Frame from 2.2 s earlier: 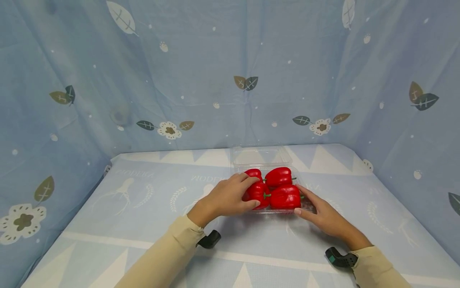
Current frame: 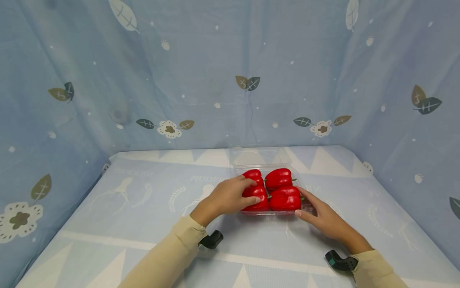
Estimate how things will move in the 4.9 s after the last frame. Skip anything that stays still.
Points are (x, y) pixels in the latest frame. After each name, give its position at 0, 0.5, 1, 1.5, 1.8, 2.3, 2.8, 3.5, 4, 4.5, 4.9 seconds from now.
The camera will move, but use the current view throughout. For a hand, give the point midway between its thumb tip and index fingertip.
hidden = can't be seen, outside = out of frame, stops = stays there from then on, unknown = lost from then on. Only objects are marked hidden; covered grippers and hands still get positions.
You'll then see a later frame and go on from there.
left hand: (256, 194) (250, 189) (230, 169) (225, 163) (225, 160) (229, 161) (230, 160) (230, 155) (229, 152) (231, 149) (231, 144)

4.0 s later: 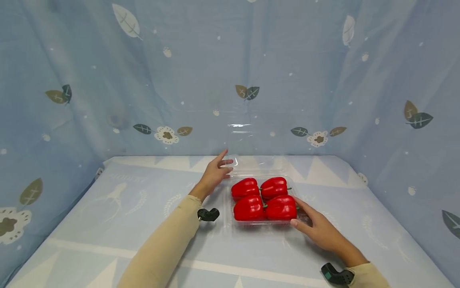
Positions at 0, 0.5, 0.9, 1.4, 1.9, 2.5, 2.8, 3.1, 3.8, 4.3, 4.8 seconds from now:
left hand: (227, 158) (230, 156) (229, 151) (233, 154) (236, 156) (235, 168) (237, 182) (237, 188) (234, 202) (229, 202) (228, 205)
right hand: (289, 209) (289, 208) (289, 209) (288, 209) (288, 210) (289, 208) (291, 206) (295, 204) (306, 198) (301, 204) (301, 205)

